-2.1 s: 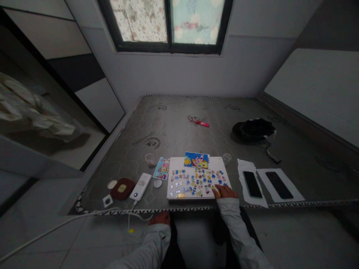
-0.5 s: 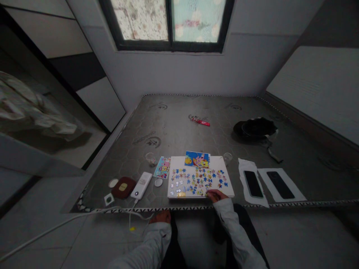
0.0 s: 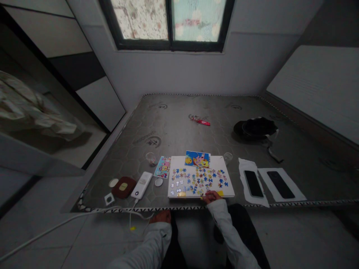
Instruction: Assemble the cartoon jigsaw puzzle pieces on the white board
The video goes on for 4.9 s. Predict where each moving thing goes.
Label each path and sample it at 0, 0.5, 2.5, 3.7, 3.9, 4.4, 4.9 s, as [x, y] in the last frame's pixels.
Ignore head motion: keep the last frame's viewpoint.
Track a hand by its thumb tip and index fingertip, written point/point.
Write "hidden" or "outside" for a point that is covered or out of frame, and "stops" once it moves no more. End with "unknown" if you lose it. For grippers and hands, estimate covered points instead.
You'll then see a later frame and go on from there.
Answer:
right hand: [203, 196]/[206, 195] [203, 190]/[207, 191] [203, 189]/[204, 189] [204, 190]/[203, 187] [205, 189]/[203, 187] [204, 192]/[203, 186] [204, 195]/[205, 186]

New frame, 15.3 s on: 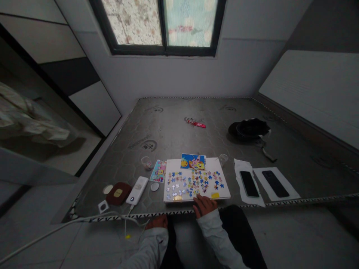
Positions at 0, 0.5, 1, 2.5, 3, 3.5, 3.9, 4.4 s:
right hand: [195, 204]/[194, 198] [198, 204]/[197, 196] [205, 197]/[205, 189] [208, 193]/[210, 194] [207, 196]/[206, 191] [207, 197]/[205, 192] [201, 197]/[200, 190] [202, 197]/[200, 191]

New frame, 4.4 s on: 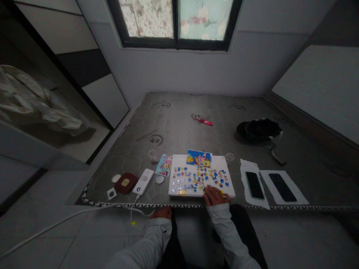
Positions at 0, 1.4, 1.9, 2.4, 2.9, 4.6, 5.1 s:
right hand: [207, 193]/[205, 188] [216, 194]/[213, 189] [209, 190]/[207, 183] [205, 196]/[203, 190] [204, 196]/[202, 190] [202, 194]/[199, 187] [206, 188]/[204, 182]

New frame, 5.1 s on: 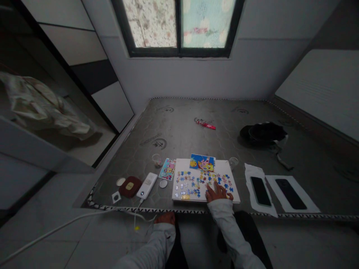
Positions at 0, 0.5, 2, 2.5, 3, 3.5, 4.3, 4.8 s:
small yellowish jigsaw piece: hidden hidden [196, 186] [212, 187] [216, 198] [215, 198] stops
right hand: [210, 193]/[208, 186] [204, 194]/[202, 187] [199, 186]/[200, 185] [211, 187]/[213, 188] [218, 201]/[219, 201] unknown

